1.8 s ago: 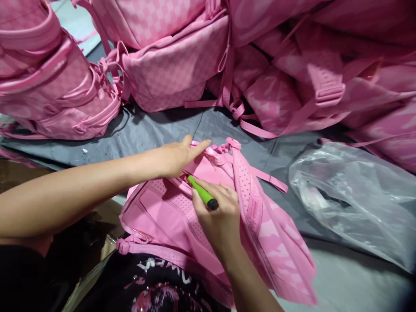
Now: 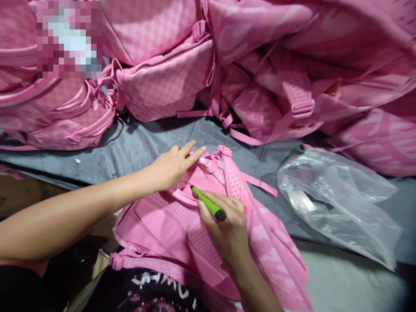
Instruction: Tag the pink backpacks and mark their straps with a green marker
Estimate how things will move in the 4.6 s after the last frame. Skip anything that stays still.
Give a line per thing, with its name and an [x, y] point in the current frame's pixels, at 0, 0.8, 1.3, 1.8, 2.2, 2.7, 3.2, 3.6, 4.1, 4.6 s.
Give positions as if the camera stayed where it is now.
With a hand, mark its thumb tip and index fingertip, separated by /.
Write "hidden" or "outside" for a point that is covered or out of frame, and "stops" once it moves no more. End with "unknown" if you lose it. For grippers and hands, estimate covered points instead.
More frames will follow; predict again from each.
green marker: [209, 204] [381, 263] [374, 249] [368, 237] [365, 230] [204, 191] [191, 190] [179, 179] [172, 185] [231, 210]
pink backpack: [208, 236] [188, 225] [209, 236] [191, 234] [192, 239] [193, 244] [178, 224] [173, 215] [167, 211] [184, 214]
black card tag: hidden hidden hidden hidden [314, 213] [188, 189] hidden hidden hidden hidden
left hand: [178, 172]/[205, 148] [177, 170]/[199, 150] [178, 173]/[202, 151] [175, 172]/[199, 151] [185, 171]/[201, 151] [165, 195]/[154, 166] [166, 193]/[157, 168] [166, 192]/[157, 167] [165, 192]/[157, 166] [163, 188]/[157, 167]
right hand: [201, 201]/[198, 192] [337, 233]/[330, 223] unknown

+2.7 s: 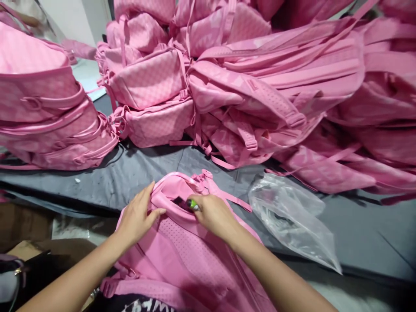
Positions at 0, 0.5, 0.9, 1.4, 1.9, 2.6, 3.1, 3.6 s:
green marker: [193, 205] [183, 204] [173, 195] [167, 199] [214, 220] [207, 92] hidden outside
pink backpack: [185, 250] [168, 234] [161, 228] [155, 225] [170, 228] [190, 260] hidden outside
left hand: [162, 208]/[154, 184] [162, 207]/[156, 185] [162, 206]/[156, 184] [162, 206]/[155, 184] [160, 203]/[155, 185] [167, 210]/[156, 200] unknown
right hand: [201, 210]/[189, 207] [184, 204]/[177, 206] [173, 197]/[172, 201] [164, 200]/[165, 201] [212, 214]/[204, 221] unknown

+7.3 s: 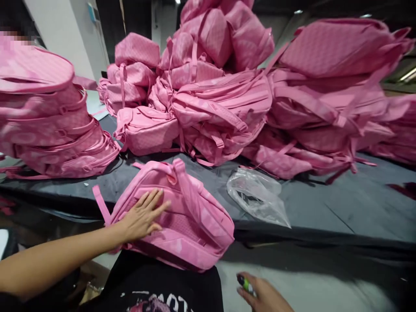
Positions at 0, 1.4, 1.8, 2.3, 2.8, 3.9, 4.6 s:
green marker: hidden [209, 230] [210, 228] [212, 217] [205, 187] [196, 179] [195, 178]
pink backpack: [172, 215] [168, 206] [169, 207] [167, 196] [161, 185] [161, 182] [161, 181]
left hand: [162, 233]/[170, 210] [183, 198]/[182, 185] [177, 181]/[170, 174] [174, 188]/[174, 183] [173, 187]/[174, 190] [176, 187]/[177, 189] [176, 186]/[177, 188]

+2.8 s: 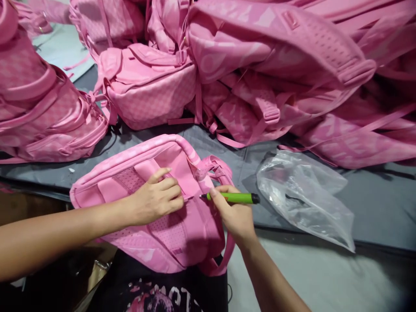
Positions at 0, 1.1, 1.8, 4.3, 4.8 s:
green marker: [235, 198] [219, 180] [216, 176] hidden [225, 208]
pink backpack: [156, 204] [157, 194] [157, 192] [180, 228] [195, 243]
left hand: [179, 196]/[180, 199] [183, 193]/[185, 194] [184, 192]/[185, 193] [182, 185]/[202, 164] [183, 183]/[192, 154]
right hand: [210, 189]/[212, 196] [198, 180]/[202, 189] [197, 179]/[203, 189] unknown

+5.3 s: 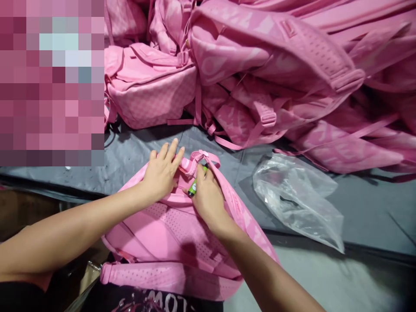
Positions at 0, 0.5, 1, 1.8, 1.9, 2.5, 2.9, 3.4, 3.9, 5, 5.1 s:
green marker: [197, 182] [197, 182] [197, 184] [196, 193] [193, 192] [194, 197] [194, 197] [193, 197] [194, 202] [175, 201] [176, 202]
pink backpack: [185, 232] [189, 226] [191, 222] [185, 217] [185, 217] [182, 220] [181, 220] [182, 221] [187, 228] [194, 232] [194, 232]
left hand: [175, 178]/[182, 149] [173, 185]/[185, 149] [179, 181]/[188, 151] [173, 173]/[182, 150] [173, 173]/[181, 150] [170, 173]/[180, 150] [170, 173]/[180, 150] [170, 173]/[180, 151] [162, 180]/[180, 152] [152, 184]/[172, 152] [151, 183]/[172, 153]
right hand: [200, 185]/[198, 164] [198, 188]/[197, 161] [194, 184]/[198, 164] [185, 191]/[183, 189] [185, 192]/[183, 190] [184, 190]/[184, 194] [184, 189]/[183, 193] [183, 190]/[183, 193] [185, 196]/[185, 197] [166, 199]/[166, 191] [167, 200]/[167, 193]

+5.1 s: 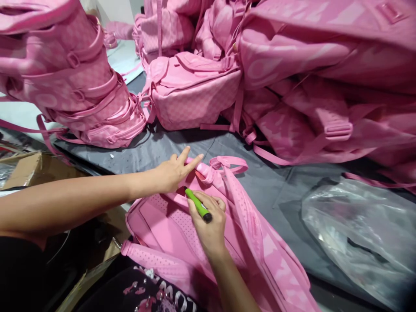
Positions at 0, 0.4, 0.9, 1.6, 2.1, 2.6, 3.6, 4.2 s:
green marker: [198, 205] [219, 199] [197, 153] [207, 207] [194, 205] [188, 199] [186, 195] [194, 201]
pink backpack: [213, 241] [212, 239] [203, 236] [206, 233] [203, 231] stops
left hand: [176, 182]/[201, 156] [174, 181]/[202, 156] [172, 178]/[193, 150] [170, 179]/[192, 149] [171, 180]/[186, 150] stops
right hand: [189, 200]/[190, 193] [203, 199]/[203, 185] [184, 185]/[181, 167] [198, 213]/[204, 184] [190, 202]/[186, 193] [184, 198]/[180, 190] [184, 196]/[180, 188] [187, 195]/[183, 189]

